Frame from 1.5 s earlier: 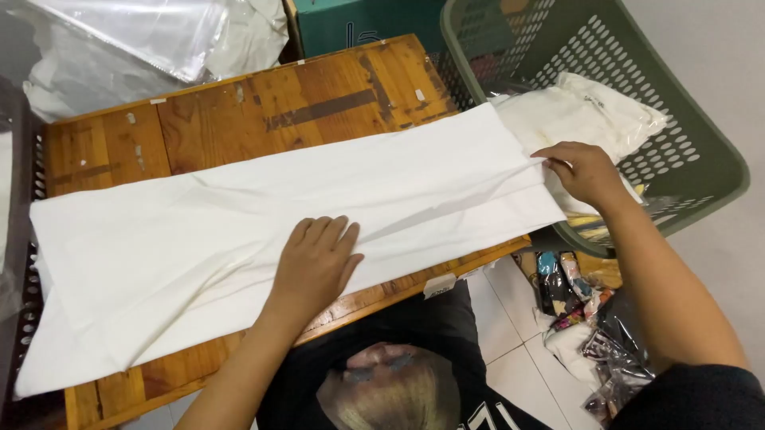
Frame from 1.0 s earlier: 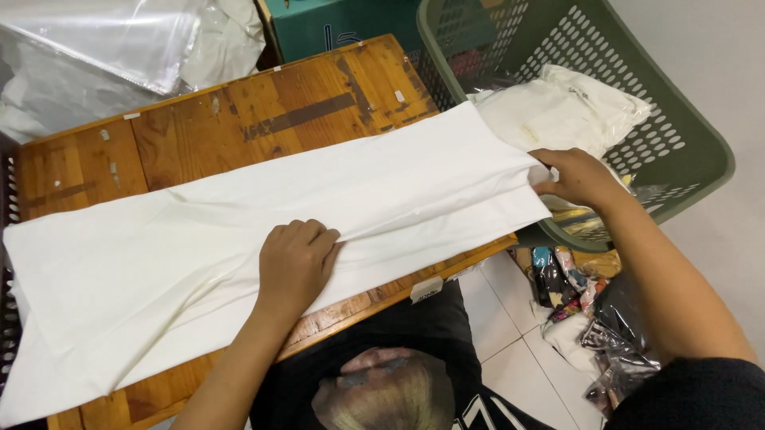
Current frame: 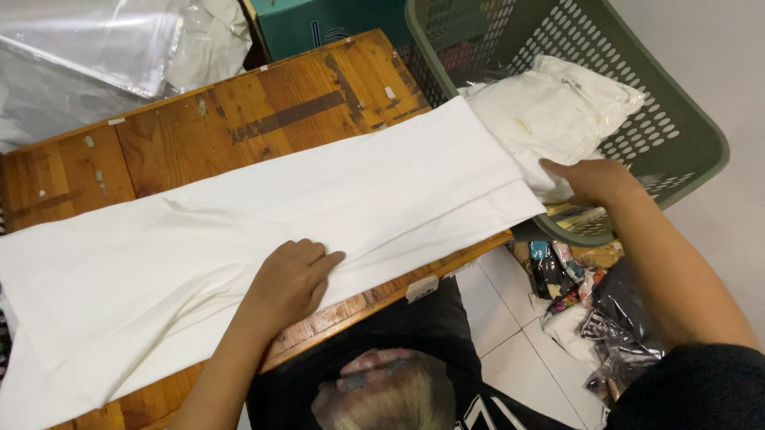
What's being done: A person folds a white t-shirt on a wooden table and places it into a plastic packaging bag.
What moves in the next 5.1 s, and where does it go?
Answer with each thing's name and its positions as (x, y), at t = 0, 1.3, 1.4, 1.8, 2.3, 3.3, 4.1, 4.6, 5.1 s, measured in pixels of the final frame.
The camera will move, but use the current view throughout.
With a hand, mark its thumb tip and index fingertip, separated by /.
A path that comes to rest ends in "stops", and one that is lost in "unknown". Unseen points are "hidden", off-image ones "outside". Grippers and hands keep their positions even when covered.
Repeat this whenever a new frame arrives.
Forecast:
white t-shirt: (289, 227) (288, 220) (285, 221) (306, 223) (305, 224) (247, 260) (249, 256) (239, 263) (239, 263)
left hand: (318, 271)/(340, 258) (360, 270)/(365, 228) (359, 274)/(368, 238) (357, 274)/(366, 236) (354, 281)/(360, 240) (298, 234)/(261, 200) (305, 273)/(263, 204) (292, 250)/(267, 210) (302, 258)/(263, 210)
right hand: (569, 202)/(541, 162) (500, 198)/(502, 209) (499, 198)/(502, 211) (590, 138)/(592, 129) (622, 117)/(616, 94) (418, 210)/(423, 177) (343, 233)/(335, 226) (294, 312)/(281, 265) (327, 267)/(309, 243)

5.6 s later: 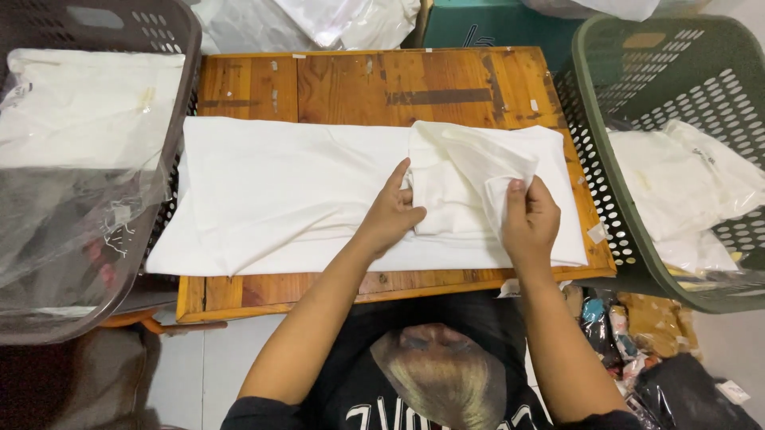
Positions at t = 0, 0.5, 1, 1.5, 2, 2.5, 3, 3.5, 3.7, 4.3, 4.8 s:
left hand: (425, 216)/(407, 164) (418, 210)/(415, 186) (435, 154)/(430, 142) (425, 160)/(427, 146) (421, 149)/(416, 143) (409, 158)/(425, 142) (402, 154)/(408, 151) (411, 130)/(406, 132) (407, 133)/(401, 131) (475, 175)/(438, 138) (481, 246)/(466, 195)
right hand: (522, 182)/(505, 185) (497, 193)/(487, 182) (486, 199)/(479, 189) (489, 198)/(481, 186) (455, 220)/(444, 212) (433, 241)/(429, 222) (431, 253)/(425, 241) (440, 250)/(431, 236) (421, 266)/(420, 239) (529, 152)/(539, 131) (557, 211)/(563, 183)

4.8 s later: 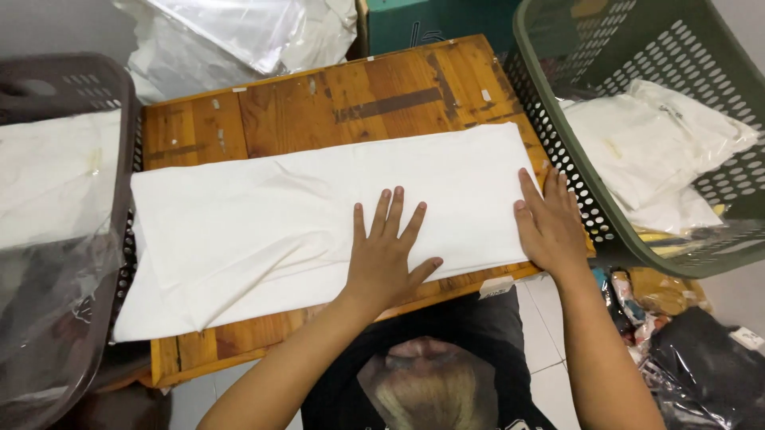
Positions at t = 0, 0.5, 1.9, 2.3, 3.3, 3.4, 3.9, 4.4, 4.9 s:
white t-shirt: (332, 221) (349, 218) (422, 220) (426, 215) (429, 220) (427, 223) (431, 220) (426, 221) (374, 239)
left hand: (445, 258)/(423, 207) (408, 283)/(384, 233) (272, 203)/(261, 192) (275, 166)/(261, 139) (324, 268)/(289, 236) (292, 271)/(270, 243) (245, 321)/(210, 291) (347, 298)/(319, 255) (317, 238)/(339, 177)
right hand: (519, 205)/(523, 174) (518, 201)/(545, 181) (344, 177)/(347, 162) (368, 150)/(368, 126) (358, 273)/(343, 233) (356, 271)/(342, 232) (580, 138)/(580, 111) (599, 169)/(611, 181) (423, 183)/(408, 143)

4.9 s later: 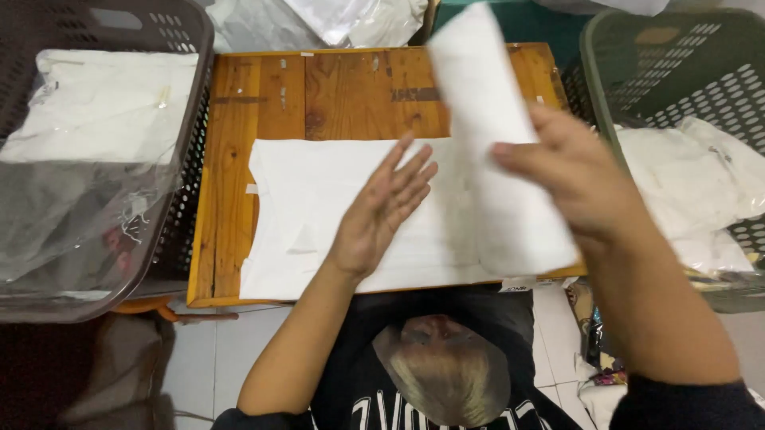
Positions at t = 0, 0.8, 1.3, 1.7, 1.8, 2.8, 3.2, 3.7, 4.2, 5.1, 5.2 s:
white t-shirt: (418, 209) (367, 212) (371, 213) (366, 212) (367, 212) (364, 211) (363, 211) (374, 217) (406, 232) (446, 252) (432, 212)
left hand: (386, 184)/(407, 140) (279, 208)/(275, 194) (297, 145)/(273, 145) (275, 134)/(267, 138) (261, 144)/(259, 143) (283, 197)/(260, 167) (301, 307)/(275, 261) (295, 328)/(296, 299) (270, 311)/(284, 278) (306, 276)/(301, 245) (305, 146)/(305, 134)
right hand: (492, 153)/(480, 118) (411, 184)/(417, 159) (410, 183)/(427, 155) (395, 203)/(411, 170) (394, 201)/(407, 168) (416, 188)/(432, 149) (418, 261)/(443, 206) (340, 347)/(316, 288) (405, 330)/(392, 317) (584, 215)/(571, 217) (546, 134)/(550, 116)

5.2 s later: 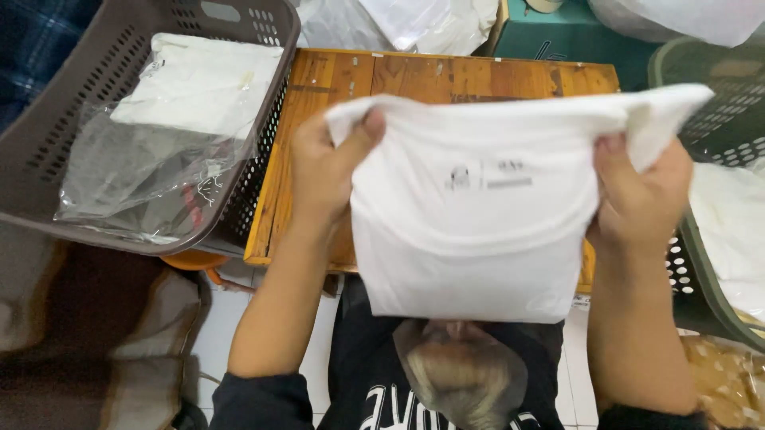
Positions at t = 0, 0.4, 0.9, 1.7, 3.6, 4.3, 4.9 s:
white t-shirt: (478, 203) (445, 195) (448, 200) (475, 204) (503, 173) (489, 182) (454, 176)
left hand: (382, 116)/(380, 110) (430, 213)/(412, 176) (410, 229)/(372, 199) (448, 150)/(442, 130) (320, 169)/(316, 144) (491, 237)/(486, 190) (477, 221)/(471, 181)
right hand: (604, 132)/(609, 117) (465, 232)/(481, 192) (494, 233)/(530, 205) (535, 172)/(511, 166) (706, 181)/(700, 166) (492, 163)/(531, 153) (526, 138)/(527, 119)

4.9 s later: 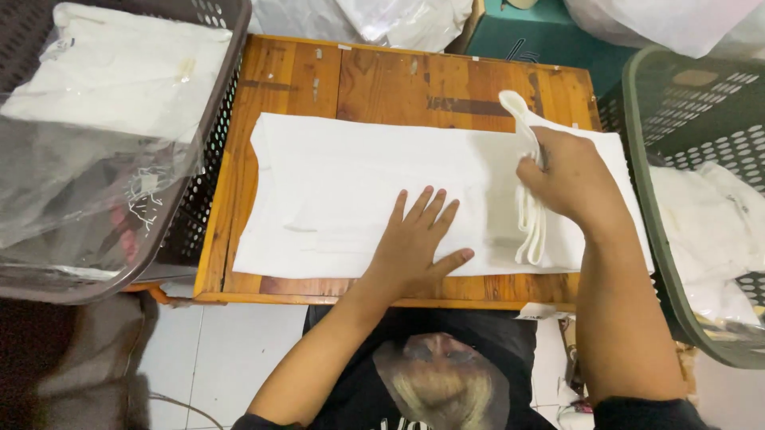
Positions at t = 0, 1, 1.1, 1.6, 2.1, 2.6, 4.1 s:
white t-shirt: (442, 201) (437, 203) (438, 203) (562, 252) (463, 220) (461, 227) (464, 222)
left hand: (470, 254)/(460, 205) (450, 206)/(439, 168) (449, 206)/(439, 168) (546, 262)/(536, 222) (415, 149)/(423, 141) (396, 183)/(376, 136) (403, 287)/(385, 235)
right hand: (522, 164)/(521, 140) (593, 190)/(607, 208) (600, 201)/(598, 214) (750, 239)/(752, 224) (455, 207)/(455, 183) (500, 222)/(515, 195) (536, 292)/(554, 242)

